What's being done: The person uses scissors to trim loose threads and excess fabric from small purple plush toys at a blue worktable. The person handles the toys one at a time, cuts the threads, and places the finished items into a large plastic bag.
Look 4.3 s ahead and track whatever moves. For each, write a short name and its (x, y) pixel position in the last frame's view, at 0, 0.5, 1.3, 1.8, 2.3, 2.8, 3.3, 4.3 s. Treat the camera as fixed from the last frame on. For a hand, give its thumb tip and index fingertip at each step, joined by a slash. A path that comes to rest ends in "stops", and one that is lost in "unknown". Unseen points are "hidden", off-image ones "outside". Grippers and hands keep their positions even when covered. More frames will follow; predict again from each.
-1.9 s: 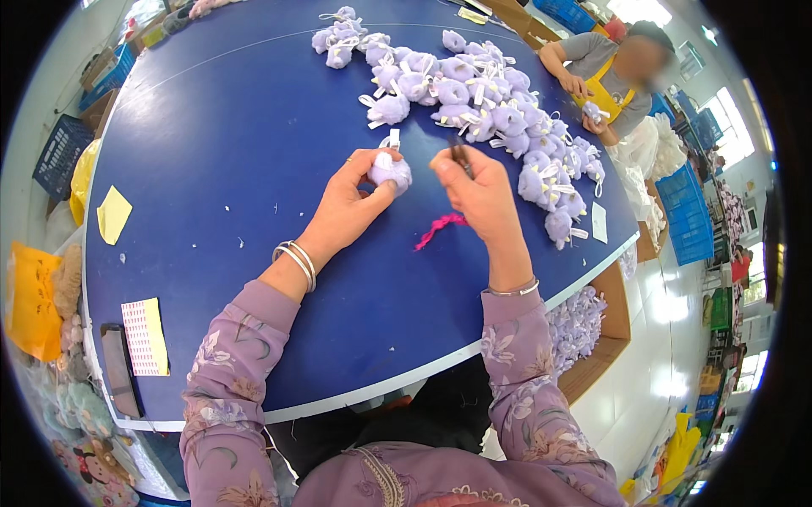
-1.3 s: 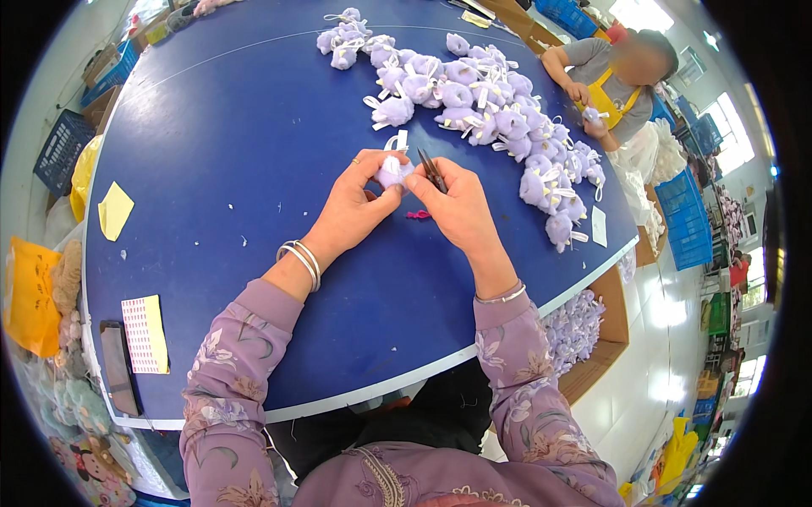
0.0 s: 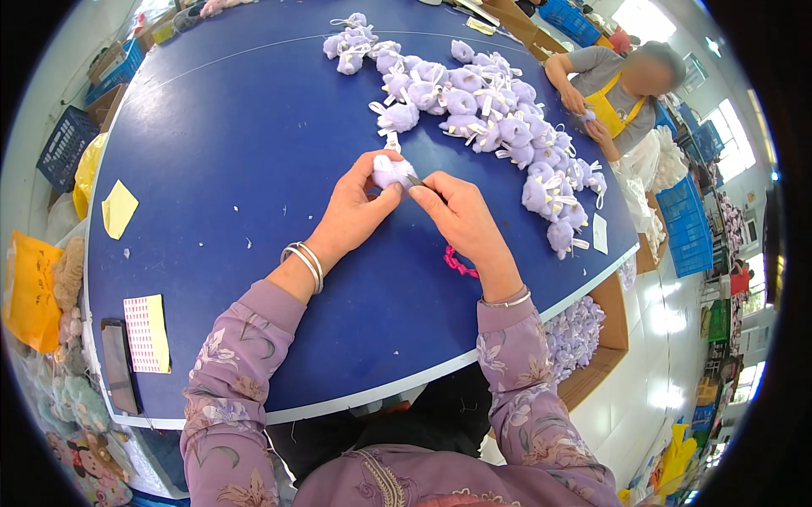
black thread snips with pink cord: (420, 185) (423, 188) (424, 188) (443, 183) (432, 185) (431, 183) (438, 172) (441, 173)
small purple plush toy: (392, 174) (393, 174) (396, 177) (404, 187) (403, 190) (401, 193) (401, 189) (404, 198)
left hand: (396, 186)/(399, 161) (394, 186)/(400, 161) (398, 192)/(404, 166) (402, 198)/(406, 163) (401, 199)/(414, 172) (398, 198)/(413, 173) (394, 198)/(407, 167) (403, 213)/(412, 171)

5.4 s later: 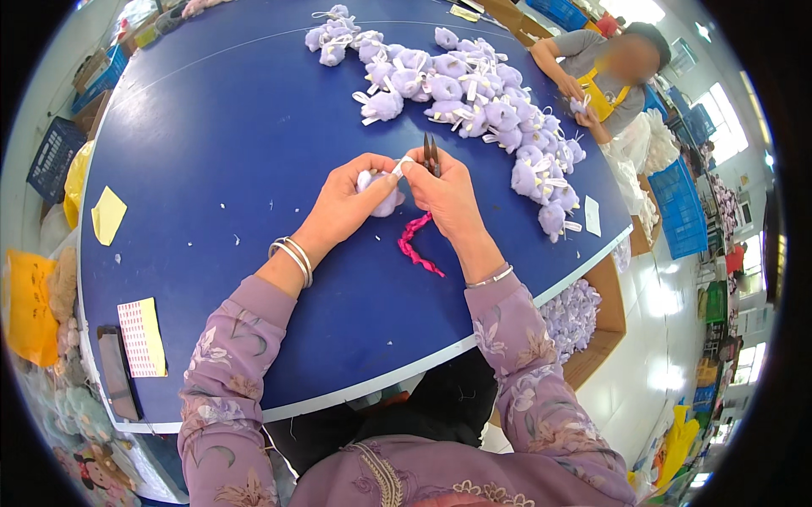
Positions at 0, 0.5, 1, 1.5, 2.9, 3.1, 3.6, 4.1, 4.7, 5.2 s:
black thread snips with pink cord: (431, 156) (427, 158) (415, 170) (416, 169) (422, 159) (424, 159) (433, 167) (382, 282) (364, 279) (359, 278)
small purple plush toy: (379, 193) (374, 197) (368, 202) (368, 204) (375, 194) (375, 193) (373, 184) (375, 146) (371, 151) (369, 150)
left hand: (396, 181)/(399, 171) (395, 178)/(390, 185) (388, 183)/(380, 193) (383, 185)/(376, 196) (393, 174)/(390, 185) (394, 173)/(392, 185) (383, 155)/(387, 167) (381, 122)/(384, 132) stops
right hand: (406, 165)/(405, 168) (406, 167)/(401, 174) (391, 172)/(390, 175) (393, 171)/(393, 178) (403, 169)/(400, 175) (405, 170)/(401, 175) (415, 181)/(409, 180) (392, 288)/(393, 243) (377, 288)/(388, 240) (375, 286)/(384, 238)

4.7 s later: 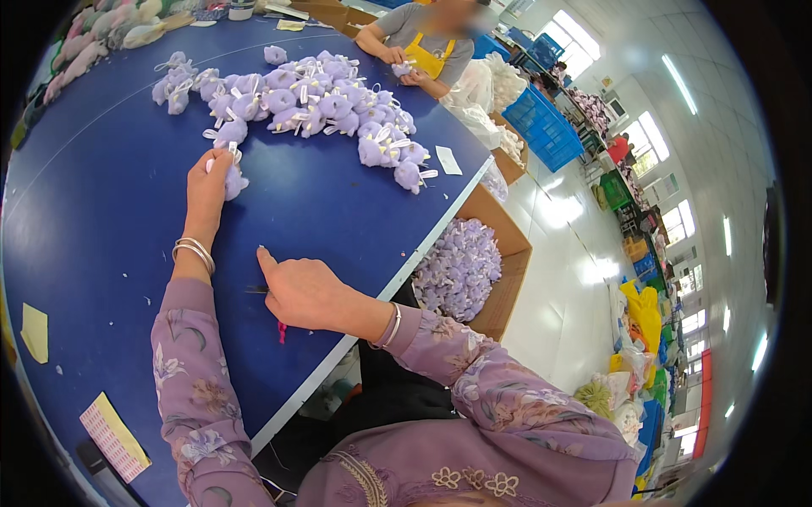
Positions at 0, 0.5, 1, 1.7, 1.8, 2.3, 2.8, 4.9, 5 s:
black thread snips with pink cord: (264, 292) (259, 293) (262, 291) (309, 258) (313, 257) (314, 256) (307, 242) (366, 153) (374, 148)
small purple plush toy: (230, 179) (228, 178) (236, 169) (237, 174) (237, 173) (239, 175) (234, 176) (293, 147) (299, 137)
left hand: (229, 153)/(236, 158) (227, 153)/(233, 159) (232, 149)/(237, 146) (237, 150)/(242, 157) (238, 150)/(242, 157) (238, 152)/(242, 159) (234, 151)/(239, 159) (304, 131)/(303, 136) (311, 122)/(309, 127)
right hand: (278, 294)/(270, 250) (276, 293)/(267, 250) (280, 292)/(256, 255) (320, 261)/(310, 221) (322, 260)/(314, 220) (320, 260)/(315, 225) (321, 243)/(318, 210) (342, 154)/(341, 157) (351, 152)/(349, 155)

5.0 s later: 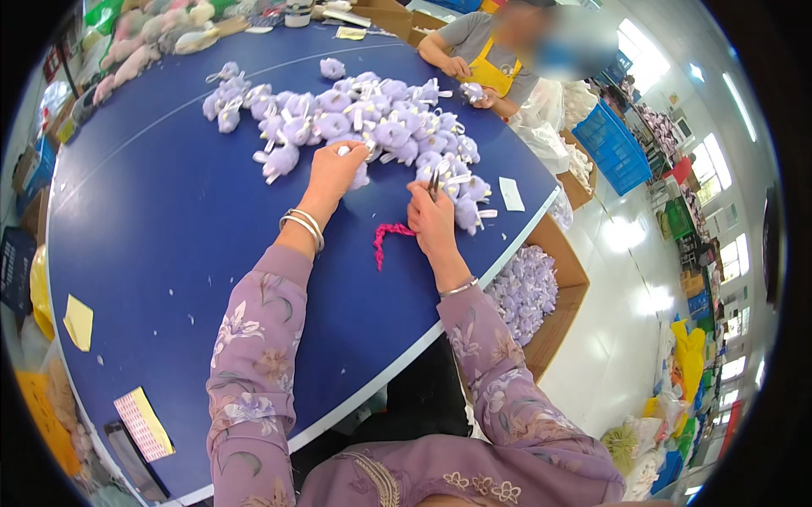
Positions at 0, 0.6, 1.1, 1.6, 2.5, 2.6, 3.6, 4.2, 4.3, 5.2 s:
black thread snips with pink cord: (434, 186) (427, 187) (423, 191) (422, 191) (416, 192) (416, 191) (423, 183) (400, 188) (397, 187) (368, 178)
small purple plush toy: (357, 169) (419, 116) (421, 117) (421, 118) (419, 121) (419, 121) (419, 123) (594, 296) (594, 296) hidden
left hand: (368, 155)/(367, 158) (429, 112)/(422, 116) (433, 112)/(424, 115) (432, 111)/(424, 116) (425, 114)/(422, 117) (425, 114)/(422, 117) (420, 112)/(420, 118) (560, 230)/(544, 191) (513, 200)/(505, 173) (317, 184)/(321, 187)
right hand: (410, 189)/(408, 191) (410, 190)/(406, 193) (407, 192)/(401, 195) (406, 192)/(401, 196) (401, 191)/(396, 196) (401, 190)/(397, 193) (412, 185)/(404, 192) (393, 185)/(384, 186) (404, 191)/(392, 193) (341, 177)/(334, 176)

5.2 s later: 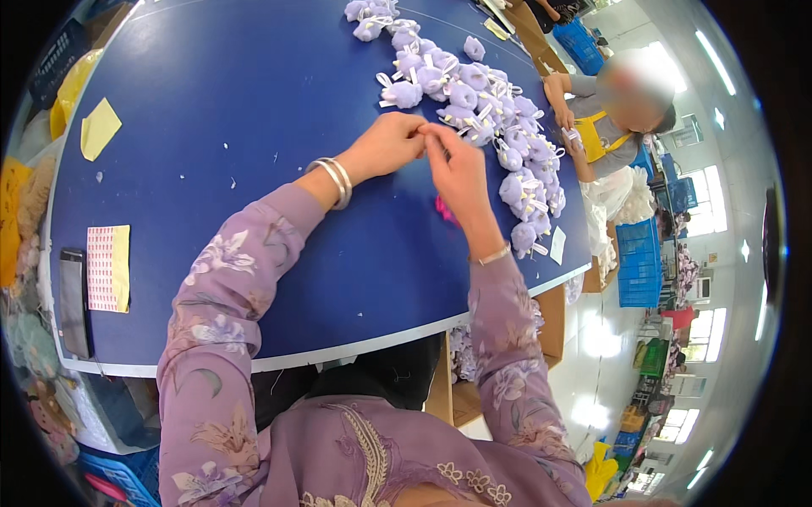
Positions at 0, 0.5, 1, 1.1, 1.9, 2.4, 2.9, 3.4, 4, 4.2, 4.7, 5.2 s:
black thread snips with pink cord: (465, 151) (454, 138) (446, 136) (442, 138) (443, 138) (434, 139) (448, 136) (426, 168) (418, 160) (424, 153) (488, 214) (478, 218)
small purple plush toy: (402, 94) (403, 96) (408, 150) (404, 147) (405, 155) (400, 159) (563, 305) hidden hidden hidden hidden hidden
small purple plush toy: hidden hidden hidden hidden hidden hidden hidden hidden (368, 104) (377, 133) (385, 186) (386, 221)
heap of purple plush toys: (476, 95) (476, 95) (476, 95) (476, 95) (476, 95) (476, 95) (476, 95) (476, 95) (475, 120) (492, 132) (495, 143) (495, 143)
left hand: (421, 129)/(420, 133) (406, 114)/(403, 86) (397, 133)/(403, 128) (391, 126)/(403, 123) (404, 142)/(408, 137) (402, 140)/(399, 139) (489, 90)/(490, 96) outside (437, 66)/(438, 63) (431, 73)/(438, 83) (387, 126)/(402, 132) (371, 231)/(372, 190)
right hand: (451, 135)/(442, 131) (443, 132)/(430, 138) (430, 134)/(420, 131) (424, 136)/(418, 136) (423, 139)/(416, 139) (416, 144)/(409, 143) (435, 133)/(422, 140) (409, 158)/(403, 166) (407, 150)/(405, 167) (417, 148)/(412, 168) (482, 204)/(457, 211) (408, 218)/(428, 188)

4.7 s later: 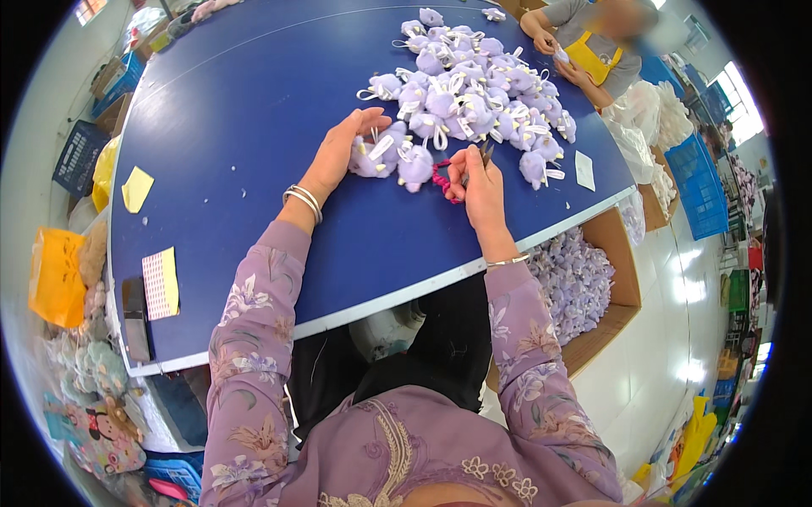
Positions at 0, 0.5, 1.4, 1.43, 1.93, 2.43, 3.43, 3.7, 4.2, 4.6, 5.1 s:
black thread snips with pink cord: (483, 156) (472, 162) (449, 173) (444, 176) (445, 181) (446, 187) (443, 184) (448, 178) (457, 168) (452, 176) (459, 168)
small purple plush toy: (415, 165) (416, 164) (423, 191) (420, 193) (578, 173) hidden hidden hidden hidden hidden hidden
small purple plush toy: (367, 157) (368, 183) (372, 177) (372, 177) (372, 177) (386, 189) (402, 202) (572, 158) hidden hidden hidden
small purple plush toy: (392, 139) (393, 148) (393, 148) (393, 148) (393, 148) (393, 148) (393, 148) (393, 148) (411, 171) (423, 181) (431, 194)
left hand: (356, 109)/(380, 111) (371, 201)/(363, 166) (406, 191)/(405, 177) (405, 190)/(404, 179) (359, 162)/(357, 143) (390, 203)/(389, 181) (382, 174)/(398, 192) (368, 158)/(369, 145) (412, 185)/(413, 154) (422, 173)/(420, 168) (416, 173)/(423, 164)
right hand: (472, 147)/(452, 163) (406, 182)/(421, 152) (432, 186)/(419, 190) (430, 187)/(418, 194) (573, 170)/(534, 141) (422, 196)/(421, 183) (418, 197)/(421, 199) (548, 164)/(523, 151) (444, 170)/(444, 169) (432, 177)/(436, 164) (441, 167)/(437, 173)

